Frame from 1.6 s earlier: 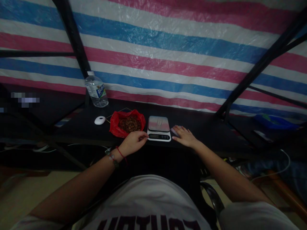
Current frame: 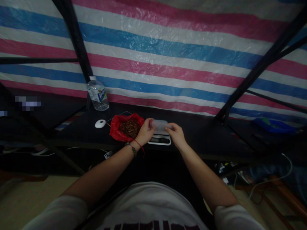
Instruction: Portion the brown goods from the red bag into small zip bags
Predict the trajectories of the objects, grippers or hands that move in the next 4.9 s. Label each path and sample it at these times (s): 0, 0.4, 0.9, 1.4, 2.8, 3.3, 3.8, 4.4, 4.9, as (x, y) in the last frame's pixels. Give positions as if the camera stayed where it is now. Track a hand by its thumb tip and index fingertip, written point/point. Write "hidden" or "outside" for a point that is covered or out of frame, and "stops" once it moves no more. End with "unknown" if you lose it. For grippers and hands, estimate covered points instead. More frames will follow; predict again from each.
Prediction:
stack of small clear zip bags: (161, 127) (161, 126) (161, 126) (160, 128) (162, 151) (159, 153) (161, 154) (161, 154) (159, 151)
left hand: (154, 128)/(154, 120) (155, 133)/(153, 117) (157, 132)/(155, 121) (156, 128)/(156, 122) (159, 145)/(156, 146) (158, 142)/(153, 148) (158, 144)/(154, 149) (158, 144)/(154, 147) (157, 145)/(150, 148)
right hand: (165, 129)/(165, 127) (162, 129)/(167, 121) (161, 130)/(168, 118) (162, 127)/(162, 127) (159, 140)/(163, 145) (156, 141)/(163, 146) (158, 141)/(166, 148) (161, 141)/(170, 146) (157, 142)/(165, 149)

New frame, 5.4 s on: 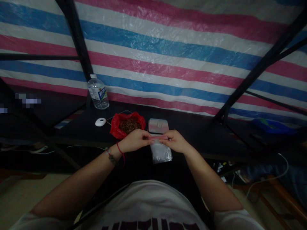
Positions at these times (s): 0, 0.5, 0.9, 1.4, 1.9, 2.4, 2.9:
stack of small clear zip bags: (161, 150) (161, 152) (159, 153) (158, 153) (163, 135) (181, 128) (179, 128)
left hand: (155, 143)/(152, 145) (155, 145)/(149, 147) (158, 143)/(154, 148) (158, 141)/(156, 146) (150, 128)/(148, 119) (144, 127)/(143, 125) (132, 123)/(132, 123)
right hand: (158, 142)/(164, 145) (159, 139)/(162, 145) (157, 141)/(163, 148) (157, 137)/(163, 145) (164, 132)/(163, 132) (180, 131)/(182, 132) (180, 127)/(179, 128)

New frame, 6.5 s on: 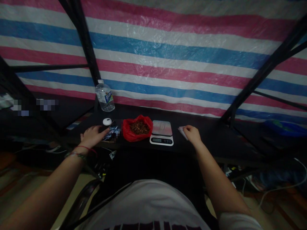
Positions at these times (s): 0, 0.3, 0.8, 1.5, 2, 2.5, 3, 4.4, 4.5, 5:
single small clear zip bag: hidden hidden hidden hidden (160, 127) (157, 126) (143, 127) (140, 125) (140, 126) (143, 123)
handful of brown goods: hidden hidden hidden hidden hidden hidden (140, 127) (140, 125) (141, 125) (144, 121)
left hand: (109, 128)/(102, 127) (110, 135)/(101, 129) (110, 135)/(100, 129) (106, 126)/(100, 120) (147, 132)/(151, 133) (142, 129)/(142, 127) (138, 132)/(135, 129) (138, 126)/(141, 122) (138, 125)/(142, 121) (139, 123)/(143, 118)
right hand: (183, 128)/(183, 132) (182, 128)/(182, 131) (181, 129)/(181, 131) (179, 128)/(179, 131) (164, 127)/(164, 124) (157, 126)/(157, 121) (144, 130)/(141, 126) (139, 130)/(138, 125) (139, 130)/(137, 124) (141, 127)/(139, 120)

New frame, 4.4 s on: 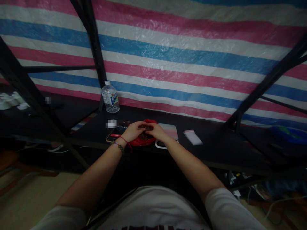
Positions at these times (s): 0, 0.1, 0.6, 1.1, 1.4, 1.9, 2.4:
single small clear zip bag: (146, 128) (147, 129) (150, 126) (158, 123) (168, 127) (176, 130) (174, 132)
handful of brown goods: (146, 128) (147, 128) (150, 124) (159, 121) (170, 125) (180, 129) (178, 131)
left hand: (145, 129)/(148, 125) (145, 128)/(148, 124) (146, 126)/(150, 120) (148, 136)/(147, 128) (145, 131)/(143, 124) (162, 146)/(160, 144) (169, 138)/(171, 135)
right hand: (145, 133)/(144, 128) (145, 133)/(143, 127) (147, 130)/(146, 123) (156, 126)/(155, 120) (167, 130)/(167, 123) (176, 133)/(178, 127) (175, 135)/(177, 127)

